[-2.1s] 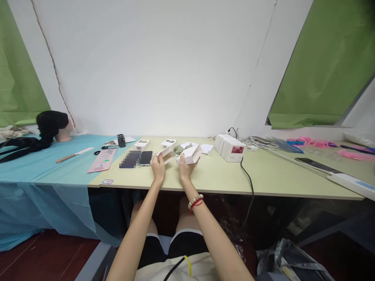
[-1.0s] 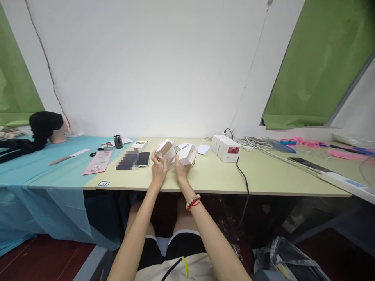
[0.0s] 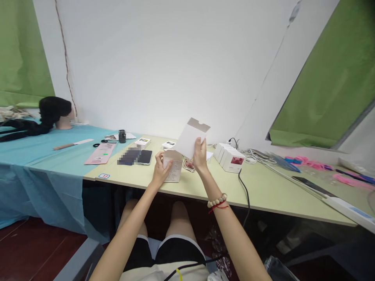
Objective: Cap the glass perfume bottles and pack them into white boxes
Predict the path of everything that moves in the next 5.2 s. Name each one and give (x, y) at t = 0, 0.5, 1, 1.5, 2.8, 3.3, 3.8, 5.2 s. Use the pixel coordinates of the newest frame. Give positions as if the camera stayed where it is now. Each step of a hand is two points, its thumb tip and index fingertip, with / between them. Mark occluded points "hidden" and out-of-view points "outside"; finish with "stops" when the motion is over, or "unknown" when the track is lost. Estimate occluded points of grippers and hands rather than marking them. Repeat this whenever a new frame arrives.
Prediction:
white perfume box with red picture: (172, 166) (171, 169) (171, 168) (172, 166) (172, 164) (167, 163) (163, 162) (175, 164)
white cardboard box insert: (191, 139) (178, 149) (175, 149) (173, 150) hidden hidden hidden hidden
pink glass perfume bottle: (189, 165) (189, 165) (189, 165) (189, 165) (189, 163) (191, 164) (192, 165) (175, 150)
right hand: (198, 139)/(194, 137) (182, 153)/(184, 144) (177, 157)/(178, 152) (176, 150)/(176, 150) (189, 164)/(188, 155) (188, 168)/(195, 155) (190, 166)/(194, 156) (177, 150)/(180, 138)

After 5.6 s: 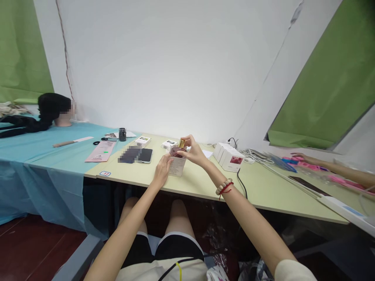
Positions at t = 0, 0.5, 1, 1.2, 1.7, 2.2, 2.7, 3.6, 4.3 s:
left hand: (172, 161)/(172, 157) (175, 163)/(171, 158) (174, 162)/(172, 153) (173, 162)/(173, 154) (173, 161)/(174, 157) (173, 161)/(168, 151) (175, 162)/(170, 150) (173, 162)/(174, 157) (177, 164)/(175, 158)
right hand: (179, 153)/(182, 141) (178, 153)/(178, 144) (175, 156)/(175, 148) (174, 156)/(175, 151) (175, 155)/(174, 156) (182, 153)/(178, 151) (185, 155)/(181, 150) (180, 159)/(180, 158) (179, 155)/(177, 153)

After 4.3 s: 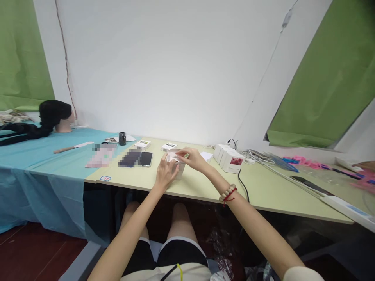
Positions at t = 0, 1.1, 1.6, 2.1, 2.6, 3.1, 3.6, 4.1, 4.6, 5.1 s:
left hand: (177, 167)/(174, 161) (172, 165)/(173, 159) (169, 164)/(172, 158) (175, 166)/(174, 159) (176, 166)/(175, 159) (177, 163)/(174, 158) (176, 167)/(175, 160) (176, 167)/(175, 159) (175, 166)/(171, 158) (172, 166)/(169, 158)
right hand: (179, 157)/(176, 156) (179, 158)/(176, 156) (179, 160)/(176, 157) (180, 156)/(177, 156) (180, 155)/(177, 156) (180, 158)/(176, 155) (181, 158)/(175, 155) (180, 161)/(174, 158) (179, 164)/(175, 159) (173, 163)/(169, 158)

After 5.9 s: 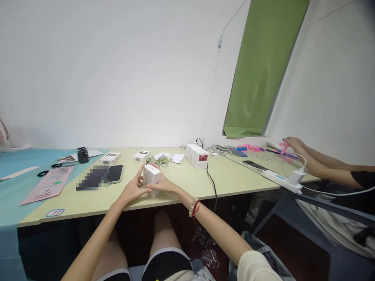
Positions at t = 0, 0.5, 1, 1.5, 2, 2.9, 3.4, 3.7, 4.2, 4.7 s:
white perfume box with red picture: (152, 179) (196, 167) (205, 164) stops
left hand: (151, 188)/(144, 166) (140, 174)/(145, 178) (142, 177)/(145, 180) (144, 178)/(145, 181) (142, 179)/(145, 182) (141, 180)/(145, 184) (141, 181)/(144, 184) (141, 181)/(145, 184) (136, 179)/(133, 182) (130, 186)/(130, 185)
right hand: (147, 188)/(151, 162) (185, 173)/(197, 158) (195, 171)/(215, 163) (198, 168)/(215, 163) (198, 170)/(213, 163) (201, 167)/(204, 167) (190, 175)/(192, 177) stops

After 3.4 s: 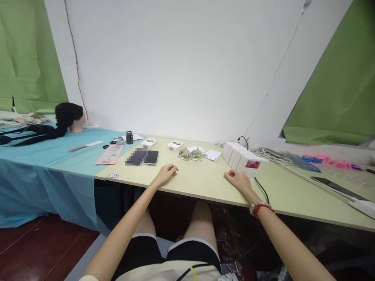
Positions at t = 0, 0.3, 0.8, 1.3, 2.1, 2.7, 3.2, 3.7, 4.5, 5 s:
left hand: (176, 169)/(179, 172) (176, 168)/(179, 172) (171, 166)/(169, 168) (166, 171)/(166, 170) (173, 165)/(168, 172) (107, 140)/(98, 147) (181, 171)/(181, 169) (181, 174)/(178, 168) (183, 168)/(178, 166) (180, 168)/(179, 167)
right hand: (227, 176)/(229, 179) (227, 176)/(230, 179) (228, 176)/(230, 180) (228, 176)/(230, 180) (227, 173)/(231, 181) (229, 180)/(231, 187) (195, 181)/(194, 174) (189, 174)/(194, 168) (188, 165)/(191, 152) (186, 157)/(191, 150)

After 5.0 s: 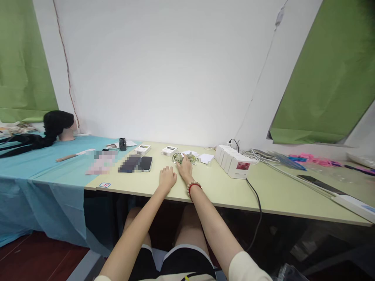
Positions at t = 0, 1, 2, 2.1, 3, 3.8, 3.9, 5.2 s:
green glass perfume bottle: (178, 158) (173, 166) (177, 168) stops
right hand: (178, 162)/(183, 154) (192, 168)/(195, 163) (183, 166)/(182, 165) (185, 163)/(183, 160) (179, 162)/(178, 159) (179, 163)/(182, 156) (179, 162)/(182, 156) (179, 162)/(180, 160)

